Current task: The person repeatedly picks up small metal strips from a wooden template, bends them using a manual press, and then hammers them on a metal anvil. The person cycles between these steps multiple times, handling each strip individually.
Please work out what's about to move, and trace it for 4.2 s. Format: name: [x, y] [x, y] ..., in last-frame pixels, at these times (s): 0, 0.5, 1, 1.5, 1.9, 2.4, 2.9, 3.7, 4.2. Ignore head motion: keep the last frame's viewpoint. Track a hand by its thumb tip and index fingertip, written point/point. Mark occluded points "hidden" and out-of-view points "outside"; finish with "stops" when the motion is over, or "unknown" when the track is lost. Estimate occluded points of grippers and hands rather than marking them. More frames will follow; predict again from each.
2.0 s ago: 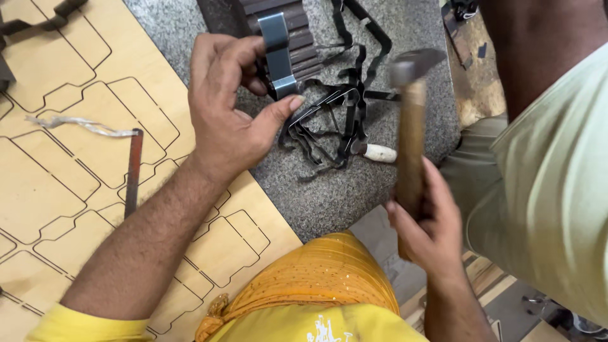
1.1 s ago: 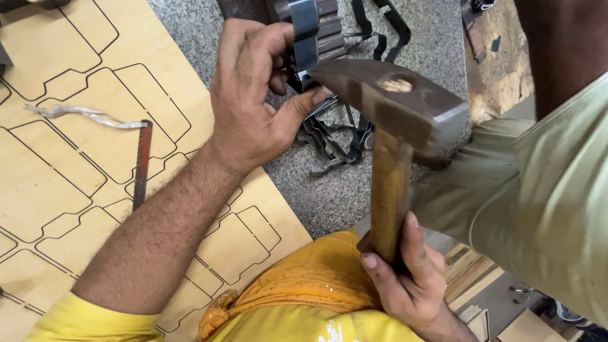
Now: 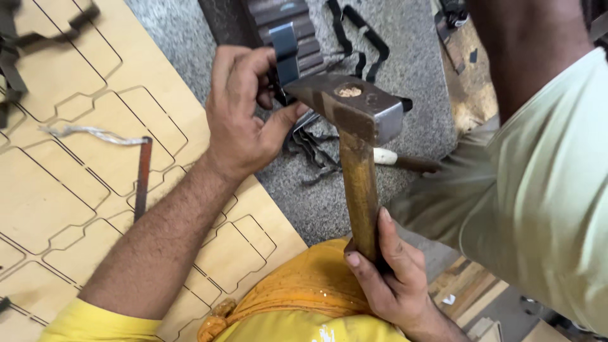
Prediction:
bent blue steel strip: [286, 61] [286, 68] [287, 62] [288, 67] [290, 72] [278, 116] [210, 244] [173, 245] [171, 245]
wooden-handled hammer: [357, 161] [382, 170] [353, 161] [378, 171] [382, 180] [434, 110] [394, 116] stops
left hand: [310, 102]/[276, 59] [306, 103]/[276, 59] [310, 103]/[276, 57] [310, 102]/[278, 62] [307, 105]/[275, 63] [297, 160]/[264, 111] [193, 251]/[214, 229] [189, 267]/[167, 260] [183, 269]/[170, 259]
right hand: [356, 256]/[387, 214] [362, 257]/[401, 218] [349, 252]/[381, 208] [357, 253]/[392, 213] [354, 253]/[389, 213] [416, 173]/[448, 141] [342, 172]/[342, 149] [206, 228]/[199, 226] [202, 228]/[193, 227]

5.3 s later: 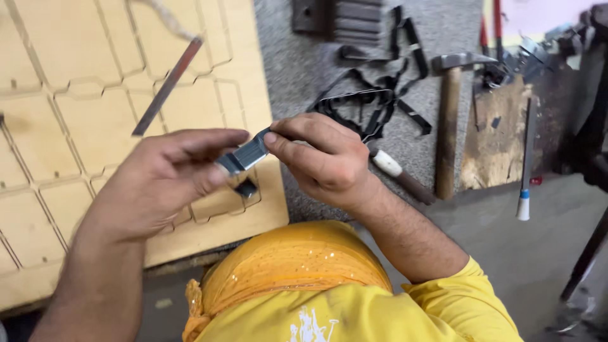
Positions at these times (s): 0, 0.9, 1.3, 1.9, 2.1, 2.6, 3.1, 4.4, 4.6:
bent blue steel strip: [245, 157] [388, 26] [386, 22] [379, 17] [378, 18] [380, 15] [379, 23] [217, 185] [209, 192]
wooden-handled hammer: [448, 119] [462, 111] [509, 131] [410, 135] [442, 162] [411, 128] [441, 139] [444, 120] [446, 113]
left hand: [226, 175]/[239, 138] [393, 75]/[389, 11] [392, 67]/[386, 6] [390, 64]/[376, 8] [391, 62]/[373, 8] [394, 66]/[375, 10] [392, 66]/[375, 14] [206, 202]/[217, 165] [194, 202]/[211, 178]
right hand: [280, 144]/[271, 137] [444, 147]/[462, 149] [457, 195]/[466, 170] [381, 224]/[426, 182] [384, 225]/[438, 187] [381, 225]/[429, 186] [393, 226]/[447, 185] [433, 161]/[455, 135] [430, 151]/[452, 128]

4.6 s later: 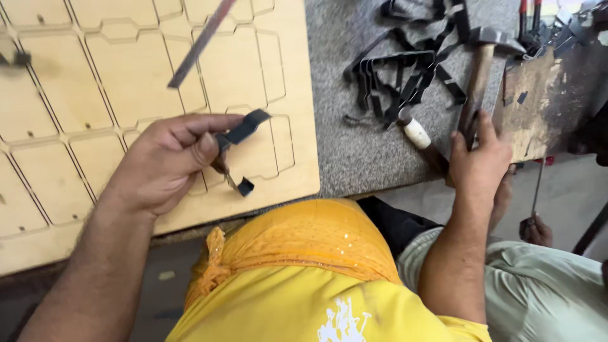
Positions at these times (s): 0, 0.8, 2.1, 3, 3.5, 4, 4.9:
bent blue steel strip: [231, 139] [195, 113] [191, 111] [189, 112] [191, 112] [190, 111] [226, 112]
wooden-handled hammer: [477, 90] [454, 96] stops
left hand: [215, 144]/[233, 125] [200, 143]/[186, 118] [185, 136]/[176, 107] [185, 137]/[172, 107] [185, 138]/[177, 108] [184, 141]/[172, 105] [225, 134]/[210, 107]
right hand: [454, 131]/[481, 106] [235, 113]/[233, 103] [225, 108]/[223, 98] [224, 108]/[220, 98] [226, 108]/[221, 99] [235, 110]/[231, 97] [278, 101]/[279, 92]

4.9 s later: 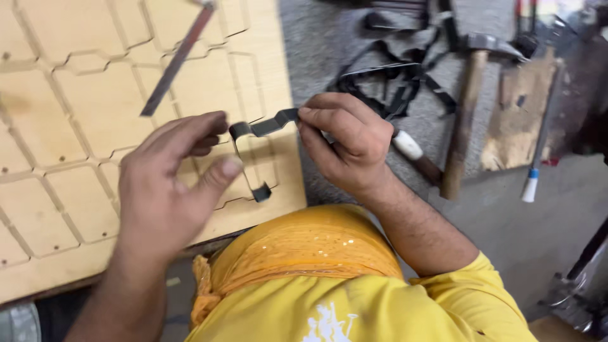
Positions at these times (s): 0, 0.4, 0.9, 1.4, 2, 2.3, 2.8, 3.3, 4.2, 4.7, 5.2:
bent blue steel strip: [249, 130] [422, 65] [456, 30] [483, 155] [550, 236] [540, 168] outside outside outside outside outside
wooden-handled hammer: [467, 109] [467, 109] [483, 121] [398, 185] stops
manual press lever handle: [587, 255] [587, 255] [587, 255] [587, 255] [587, 255] [587, 255] [481, 304] outside outside [462, 324] [461, 319]
left hand: [249, 156]/[231, 125] [391, 104]/[396, 90] [440, 78]/[438, 66] [455, 164]/[454, 161] [531, 234]/[544, 224] [566, 164]/[567, 161] outside outside [606, 160]/outside outside outside
right hand: [305, 117]/[308, 110] [480, 101]/[504, 88] [457, 152]/[482, 147] [509, 179]/[557, 163] [560, 242]/[580, 243] [534, 271]/[568, 280] [470, 295]/[472, 307] [456, 336]/outside [447, 332]/outside [443, 313]/[440, 319] [440, 308]/[439, 312]

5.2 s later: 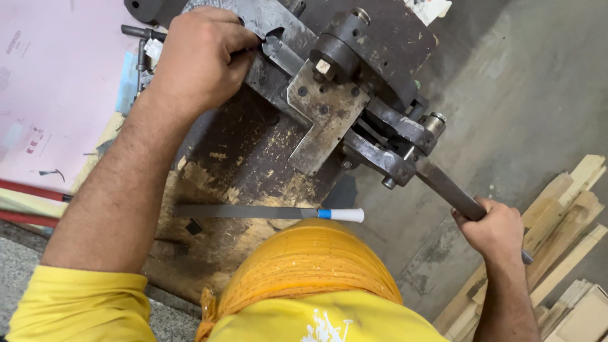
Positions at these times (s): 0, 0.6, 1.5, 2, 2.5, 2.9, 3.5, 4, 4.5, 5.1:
bent blue steel strip: [265, 39] [238, 47] outside outside outside outside outside outside outside outside
manual press lever handle: [470, 207] [460, 189] hidden hidden outside stops
left hand: [249, 53]/[252, 46] [233, 57]/[236, 49] outside outside outside outside outside outside outside outside
right hand: [455, 212]/[468, 211] [452, 198]/[462, 190] [277, 260]/[272, 259] [225, 341]/outside outside outside outside stops

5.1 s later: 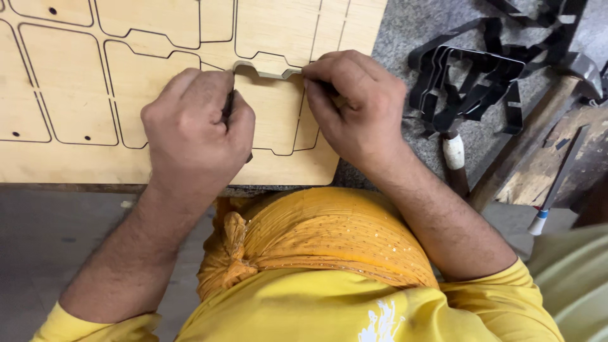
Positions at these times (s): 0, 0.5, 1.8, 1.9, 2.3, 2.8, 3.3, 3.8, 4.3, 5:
bent blue steel strip: [255, 70] [360, 118] [442, 104] [436, 104] [429, 107] [433, 110] [440, 131] [432, 143] [422, 135] [427, 139]
left hand: [230, 95]/[227, 97] [338, 106]/[347, 99] [429, 134]/[430, 94] [425, 132]/[425, 94] [418, 132]/[415, 97] [424, 132]/[422, 95] [435, 151]/[432, 116] [428, 164]/[424, 127] [416, 155]/[415, 120] [425, 161]/[418, 122]
right hand: [310, 78]/[311, 75] [408, 108]/[428, 111] [498, 193]/[510, 189] [495, 192]/[507, 187] [494, 188]/[507, 185] [501, 198]/[514, 194] [454, 215]/[464, 208] [441, 226]/[446, 217] [463, 228]/[475, 222] [464, 223]/[475, 217]

